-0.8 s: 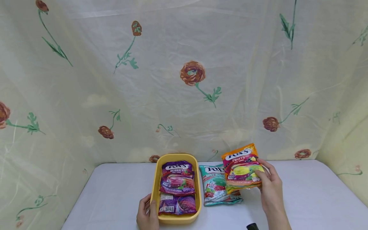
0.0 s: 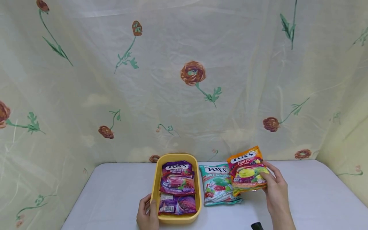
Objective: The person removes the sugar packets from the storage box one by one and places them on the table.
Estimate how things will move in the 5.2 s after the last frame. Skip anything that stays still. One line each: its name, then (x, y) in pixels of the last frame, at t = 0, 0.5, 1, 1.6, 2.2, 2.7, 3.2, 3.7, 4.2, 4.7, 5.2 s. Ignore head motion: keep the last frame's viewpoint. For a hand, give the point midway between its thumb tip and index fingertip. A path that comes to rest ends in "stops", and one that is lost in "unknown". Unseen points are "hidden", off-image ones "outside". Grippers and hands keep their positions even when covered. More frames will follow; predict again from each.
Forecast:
orange Fox's Fruits candy packet: (247, 170) (250, 172) (253, 175) (253, 181) stops
right hand: (265, 161) (267, 162) (269, 164) (268, 171) (263, 174) (262, 174) (273, 178) (275, 181) (245, 174) (224, 170) (199, 164)

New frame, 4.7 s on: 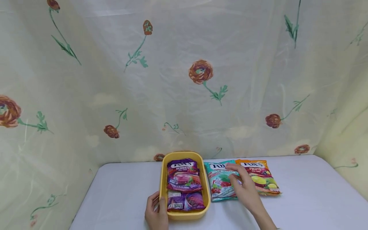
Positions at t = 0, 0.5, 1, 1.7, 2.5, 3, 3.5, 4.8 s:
purple Fox's Berries candy packet: (184, 176) (184, 176) (184, 176) (182, 176) (177, 173) (178, 173) (180, 173) (186, 173)
right hand: (231, 167) (206, 161) (196, 164) (190, 165) (187, 164) (190, 164) (193, 164) (202, 166)

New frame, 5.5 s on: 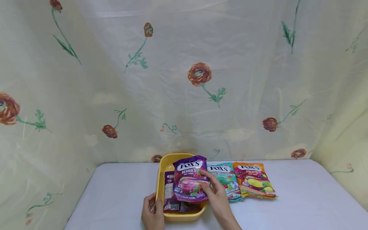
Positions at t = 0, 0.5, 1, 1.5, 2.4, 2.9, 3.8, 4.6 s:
purple Fox's Berries candy packet: (191, 180) (193, 184) (195, 186) (196, 187) (201, 190) (205, 192) (210, 194) (217, 199)
right hand: (207, 171) (210, 174) (212, 177) (213, 179) (220, 181) (223, 182) (227, 185) (234, 189)

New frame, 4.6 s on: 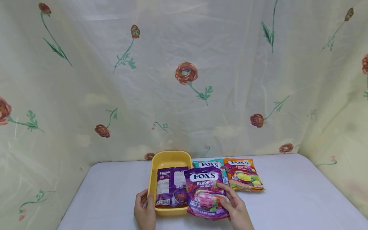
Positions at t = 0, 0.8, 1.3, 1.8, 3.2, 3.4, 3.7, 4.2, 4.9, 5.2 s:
purple Fox's Berries candy packet: (207, 193) (211, 196) (212, 198) (215, 200) (219, 212) (219, 214) stops
right hand: (223, 184) (226, 186) (229, 189) (232, 189) (236, 198) (235, 200) (235, 204) (234, 206) (234, 207) (238, 199)

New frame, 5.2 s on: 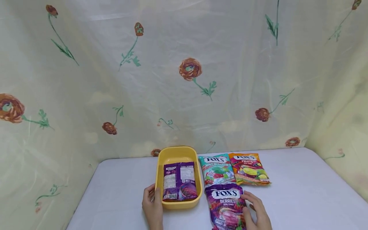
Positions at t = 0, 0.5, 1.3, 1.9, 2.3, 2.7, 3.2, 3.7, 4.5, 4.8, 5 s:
purple Fox's Berries candy packet: (179, 182) (179, 182) (179, 182) (177, 181) (175, 176) (175, 177) (173, 174) (174, 172) (181, 173) (183, 173) (185, 173)
right hand: (244, 194) (225, 177) (189, 177) (187, 170) (186, 170) (183, 169) (186, 165) (189, 165) (197, 165) (200, 166) (201, 166)

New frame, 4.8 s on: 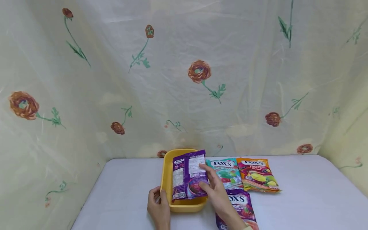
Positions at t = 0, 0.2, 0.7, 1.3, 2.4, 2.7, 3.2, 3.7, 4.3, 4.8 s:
purple Fox's Berries candy packet: (189, 176) (191, 176) (196, 177) (201, 178) (211, 182) (214, 183) (220, 184) (224, 185) (232, 188) (243, 194)
right hand: (206, 169) (207, 169) (213, 171) (218, 171) (228, 175) (232, 177) (237, 178) (241, 178) (249, 181) (259, 186)

